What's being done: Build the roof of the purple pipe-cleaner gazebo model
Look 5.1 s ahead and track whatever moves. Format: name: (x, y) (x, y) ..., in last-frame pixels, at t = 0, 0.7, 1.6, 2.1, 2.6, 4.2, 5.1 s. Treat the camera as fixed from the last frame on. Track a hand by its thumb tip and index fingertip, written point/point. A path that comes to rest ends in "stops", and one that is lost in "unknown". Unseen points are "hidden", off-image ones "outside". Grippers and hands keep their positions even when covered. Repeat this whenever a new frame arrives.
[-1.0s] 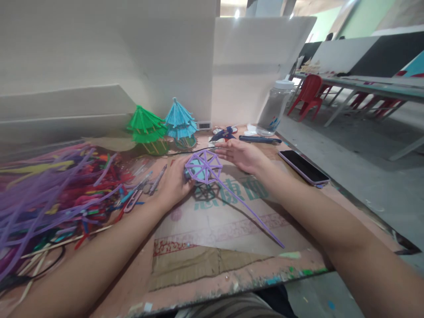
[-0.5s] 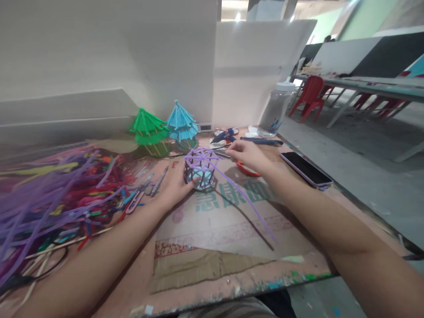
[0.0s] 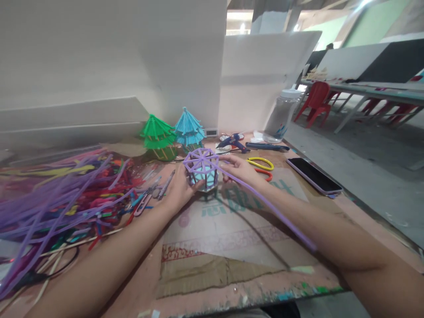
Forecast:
purple pipe-cleaner gazebo model: (202, 170) (205, 173) (202, 176) (206, 172) (204, 175) (203, 177) (204, 179)
long purple pipe cleaner: (268, 202) (254, 219) (244, 235) (269, 205) (240, 241) (197, 236) (156, 231)
right hand: (217, 167)/(216, 161) (213, 173)/(214, 172) (215, 179)/(215, 168) (219, 167)/(220, 168) (220, 170)/(220, 171) (213, 173)/(213, 177) (222, 162)/(225, 164)

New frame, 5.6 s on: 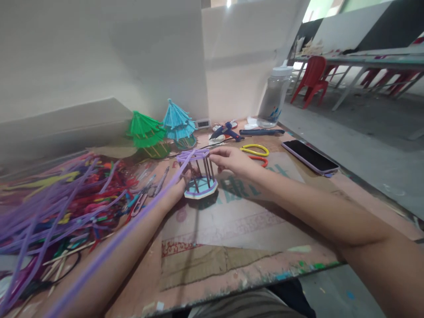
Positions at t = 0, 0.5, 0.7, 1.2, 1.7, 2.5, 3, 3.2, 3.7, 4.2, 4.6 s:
purple pipe-cleaner gazebo model: (198, 174) (201, 177) (204, 178) (201, 177) (199, 172) (197, 173) (197, 175) (197, 174) (205, 164) stops
long purple pipe cleaner: (126, 230) (136, 230) (181, 230) (200, 231) (259, 222) (264, 213) (251, 233) (235, 231) (266, 183) (265, 178) (258, 182)
left hand: (193, 170)/(195, 169) (196, 173)/(198, 172) (199, 176)/(201, 169) (198, 173)/(199, 166) (192, 170)/(190, 159) (192, 168)/(190, 162) (192, 172)/(192, 163) (194, 174)/(192, 161) (198, 176)/(196, 170) stops
right hand: (207, 159)/(205, 157) (201, 164)/(202, 165) (200, 164)/(202, 165) (202, 175)/(202, 169) (214, 157)/(212, 160) (211, 163)/(202, 162) (208, 172)/(201, 175) (211, 166)/(201, 167) (224, 146)/(228, 153) (214, 162)/(224, 170) (213, 164)/(224, 173)

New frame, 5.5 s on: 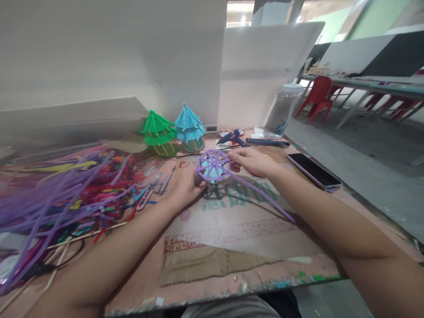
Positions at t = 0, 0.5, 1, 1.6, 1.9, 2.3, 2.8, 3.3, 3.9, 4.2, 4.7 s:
purple pipe-cleaner gazebo model: (213, 167) (214, 156) (212, 157) (212, 157) (214, 155) (214, 155) (211, 161) (210, 160) (210, 160) stops
long purple pipe cleaner: (263, 193) (260, 190) (257, 197) (259, 195) (259, 194) (259, 195) (257, 199) (257, 198) (258, 198) (258, 198) (257, 205)
left hand: (204, 181)/(205, 170) (195, 159)/(197, 165) (203, 162)/(203, 167) (200, 168)/(203, 169) (199, 163)/(200, 170) (199, 165)/(197, 171) (194, 158)/(193, 162) (193, 160)/(194, 167) (187, 153)/(185, 159) (183, 145)/(180, 151) (199, 166)/(199, 169)
right hand: (225, 154)/(231, 165) (225, 152)/(230, 158) (223, 154)/(225, 161) (224, 154)/(225, 160) (226, 152)/(227, 158) (225, 154)/(226, 160) (220, 161)/(220, 165) (220, 162)/(220, 165) (221, 162)/(220, 165) (221, 160)/(220, 164) (216, 170)/(216, 170)

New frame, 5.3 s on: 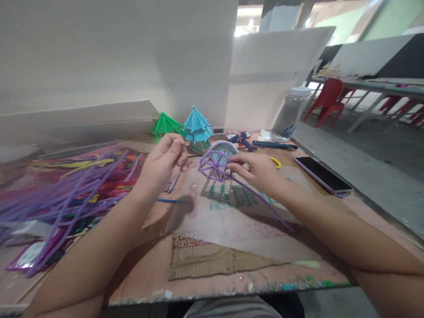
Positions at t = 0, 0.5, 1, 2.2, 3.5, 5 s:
purple pipe-cleaner gazebo model: (218, 163) (223, 157) (221, 158) (215, 162) (215, 171) (205, 173)
scissors with red and yellow handles: (272, 163) (272, 163) (272, 163) (272, 163) (272, 163) (264, 166)
long purple pipe cleaner: (264, 201) (291, 184) (291, 192) (272, 216) (253, 225) (262, 95)
left hand: (187, 137)/(182, 147) (168, 128)/(166, 139) (184, 140)/(183, 153) (206, 164)/(204, 169) (194, 157)/(190, 165) (194, 166)/(199, 175)
right hand: (228, 164)/(227, 167) (244, 137)/(241, 151) (241, 140)/(239, 153) (231, 148)/(230, 160) (224, 158)/(228, 170) (254, 170)/(259, 154)

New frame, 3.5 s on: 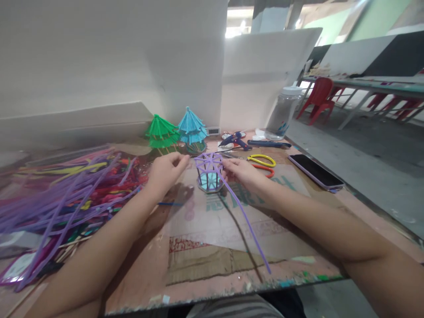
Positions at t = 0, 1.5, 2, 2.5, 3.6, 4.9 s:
purple pipe-cleaner gazebo model: (210, 172) (200, 175) (205, 182) (209, 189) (209, 187) (203, 182)
scissors with red and yellow handles: (253, 163) (258, 164) (248, 177) (243, 181) (240, 183) (242, 173)
long purple pipe cleaner: (250, 223) (254, 96) (279, 126) (303, 156) (276, 174) (276, 174)
left hand: (189, 158)/(185, 166) (189, 168)/(195, 177) unknown
right hand: (219, 159)/(223, 170) (249, 169)/(254, 154) (238, 180)/(243, 167) (235, 183)/(240, 172) (231, 186)/(233, 172) (242, 176)/(239, 169)

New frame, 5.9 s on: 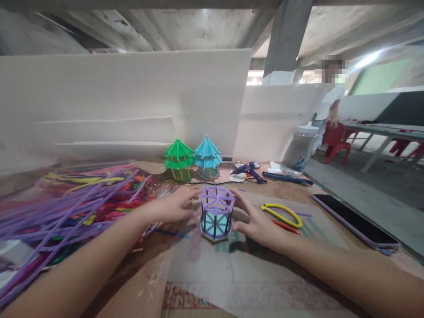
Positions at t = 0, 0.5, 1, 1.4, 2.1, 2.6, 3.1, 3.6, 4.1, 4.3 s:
left hand: (202, 209)/(206, 195) (217, 192)/(218, 198) (210, 184)/(217, 188) (197, 174)/(200, 176) (215, 194)/(212, 195) (225, 208)/(219, 214) (221, 203)/(220, 213) (223, 202)/(216, 214) (221, 198)/(215, 196) (217, 198)/(223, 192)
right hand: (228, 227)/(226, 189) (227, 214)/(222, 200) (232, 211)/(230, 218) (233, 212)/(230, 218) (232, 211)/(228, 215) (234, 209)/(228, 211) (235, 209)/(228, 210) (234, 210)/(227, 210) (234, 210)/(227, 212) (234, 213)/(227, 216)

